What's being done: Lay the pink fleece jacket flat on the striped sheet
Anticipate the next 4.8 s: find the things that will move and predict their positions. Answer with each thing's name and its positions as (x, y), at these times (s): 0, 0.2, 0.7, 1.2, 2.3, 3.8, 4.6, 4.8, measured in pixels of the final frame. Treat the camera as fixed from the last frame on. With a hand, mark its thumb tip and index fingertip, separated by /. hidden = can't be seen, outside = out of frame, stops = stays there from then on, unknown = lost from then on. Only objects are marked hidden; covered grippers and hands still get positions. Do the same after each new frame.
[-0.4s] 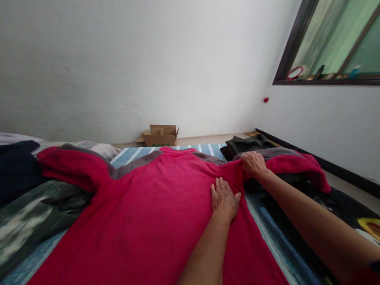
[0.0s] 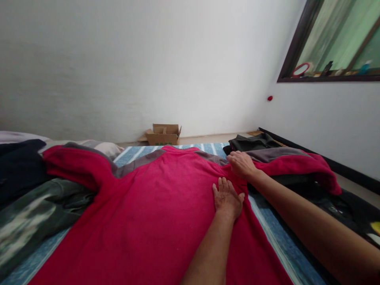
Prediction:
pink fleece jacket with grey shoulders: (169, 206) (168, 206) (171, 206) (171, 210) (173, 212) (175, 213) (175, 209) (172, 209)
left hand: (242, 193)/(229, 181) (243, 193)/(229, 179) (242, 193)/(228, 181) (243, 196)/(229, 182) (242, 198)/(235, 181) (242, 203)/(236, 185) unknown
right hand: (232, 163)/(229, 165) (225, 174)/(220, 176) (222, 161)/(219, 160) (219, 160)/(221, 161) (200, 165)/(204, 162) (188, 175)/(192, 166) (193, 175)/(198, 169) (205, 164)/(207, 169)

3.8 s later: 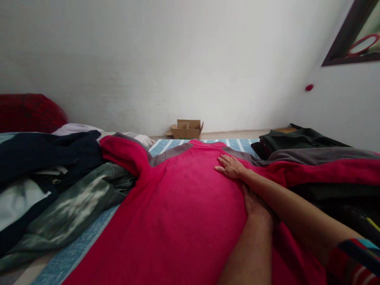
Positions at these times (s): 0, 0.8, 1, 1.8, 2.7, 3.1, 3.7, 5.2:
right hand: (214, 168)/(217, 159) (219, 168)/(223, 162) (233, 157)/(234, 162) (229, 174)/(236, 165) stops

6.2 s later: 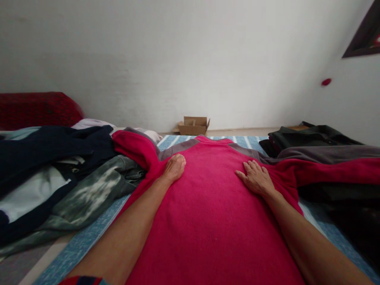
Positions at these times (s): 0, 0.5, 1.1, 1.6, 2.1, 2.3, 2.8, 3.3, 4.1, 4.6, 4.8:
left hand: (184, 162)/(185, 165) (184, 164)/(187, 167) (182, 161)/(184, 162) (182, 164)/(183, 164) (209, 183)/(204, 174) (204, 189)/(196, 177) (196, 200)/(184, 186) (197, 200)/(186, 186) (196, 200)/(187, 187) (211, 222)/(207, 199) (215, 236)/(214, 204)

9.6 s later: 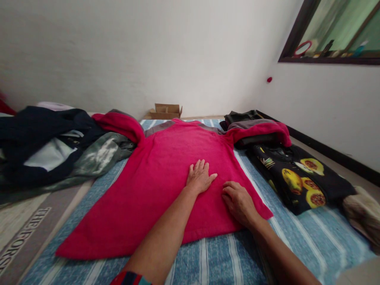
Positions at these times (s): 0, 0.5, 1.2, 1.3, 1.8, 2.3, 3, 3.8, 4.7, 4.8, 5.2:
right hand: (223, 194)/(221, 197) (224, 195)/(221, 198) (225, 190)/(224, 195) (226, 190)/(224, 195) (227, 191)/(225, 195) (224, 193)/(221, 196) (225, 191)/(222, 194) (230, 189)/(224, 190) (229, 189)/(225, 192) stops

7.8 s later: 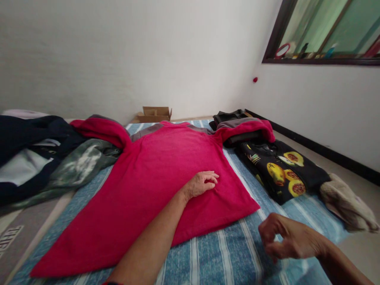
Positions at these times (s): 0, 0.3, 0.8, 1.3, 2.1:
left hand: (214, 186)/(217, 187) (214, 188)/(218, 185) (214, 188)/(219, 183) (214, 184)/(219, 183) (220, 193)/(219, 178)
right hand: (268, 254)/(275, 262) (248, 227)/(249, 232) (235, 207)/(233, 211) (219, 195)/(223, 181) (218, 200)/(223, 184)

